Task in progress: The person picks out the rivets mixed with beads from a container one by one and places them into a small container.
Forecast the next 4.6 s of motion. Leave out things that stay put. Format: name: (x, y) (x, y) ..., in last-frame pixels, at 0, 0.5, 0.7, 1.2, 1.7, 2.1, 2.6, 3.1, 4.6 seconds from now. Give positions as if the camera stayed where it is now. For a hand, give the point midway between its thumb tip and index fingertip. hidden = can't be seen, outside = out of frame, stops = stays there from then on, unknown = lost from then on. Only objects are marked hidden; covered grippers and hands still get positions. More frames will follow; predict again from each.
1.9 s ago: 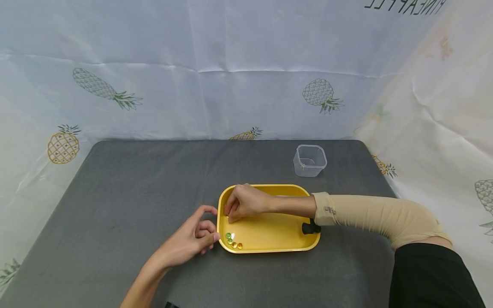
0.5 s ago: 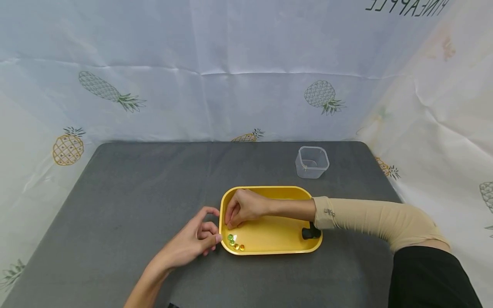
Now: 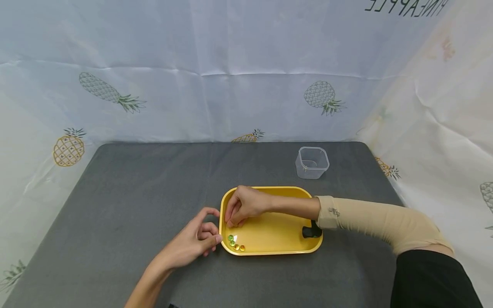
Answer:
small metal rivet: hidden (227, 218) (228, 213) (229, 194) (239, 176) (247, 171) (258, 162) (274, 151) (308, 150)
right hand: (227, 227) (227, 220) (228, 216) (231, 198) (243, 180) (250, 174) (262, 164) (279, 153) (312, 149)

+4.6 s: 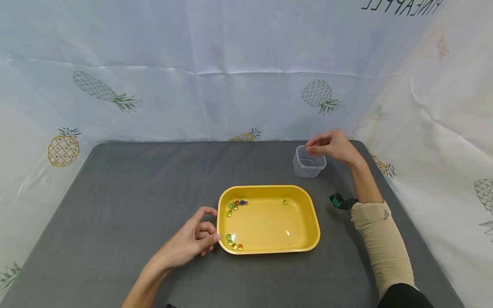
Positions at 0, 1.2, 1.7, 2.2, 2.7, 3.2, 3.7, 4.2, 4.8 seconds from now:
right hand: (310, 148) (306, 154) (305, 154) (305, 154) (305, 152) (300, 150) (291, 151) (274, 158) (253, 172)

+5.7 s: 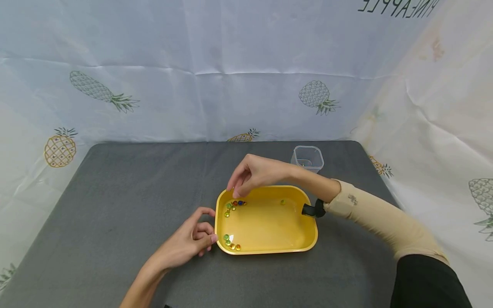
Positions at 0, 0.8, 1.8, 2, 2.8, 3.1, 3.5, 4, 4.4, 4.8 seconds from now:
right hand: (232, 195) (227, 210) (227, 216) (227, 216) (230, 222) (230, 223) (231, 225) (229, 225) stops

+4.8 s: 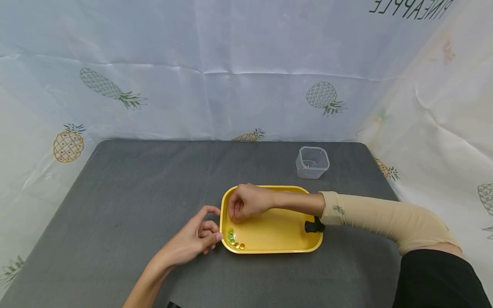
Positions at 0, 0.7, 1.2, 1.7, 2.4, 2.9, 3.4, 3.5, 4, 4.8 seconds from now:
small metal rivet: hidden (235, 208) (240, 191) (251, 178) (270, 165) (286, 155) (297, 150) (299, 150) (308, 148) (317, 150)
right hand: (233, 221) (235, 209) (240, 192) (252, 179) (273, 166) (289, 156) (301, 150) (302, 149) (312, 147) (320, 147)

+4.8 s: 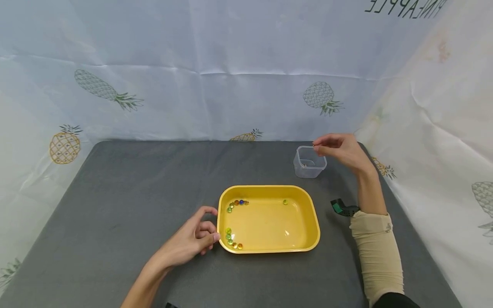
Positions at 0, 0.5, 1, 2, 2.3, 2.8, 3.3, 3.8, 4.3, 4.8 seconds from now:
right hand: (317, 147) (319, 148) (317, 150) (315, 153) (315, 153) (312, 152) (311, 153) (306, 154) (290, 158) (269, 172)

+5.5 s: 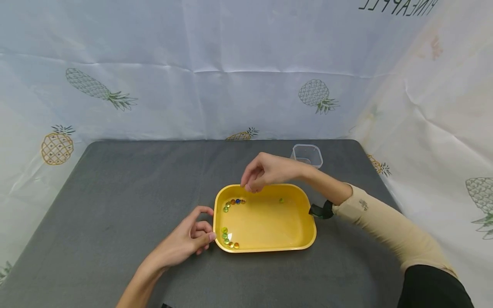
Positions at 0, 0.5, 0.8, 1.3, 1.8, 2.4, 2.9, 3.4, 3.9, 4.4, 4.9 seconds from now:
small metal rivet: (243, 202) (243, 202) (243, 202) (243, 202) (243, 203) (240, 214) (236, 221) (232, 223) (230, 225) stops
right hand: (246, 189) (241, 202) (241, 206) (239, 208) (243, 212) (241, 219) (237, 225) (232, 228) stops

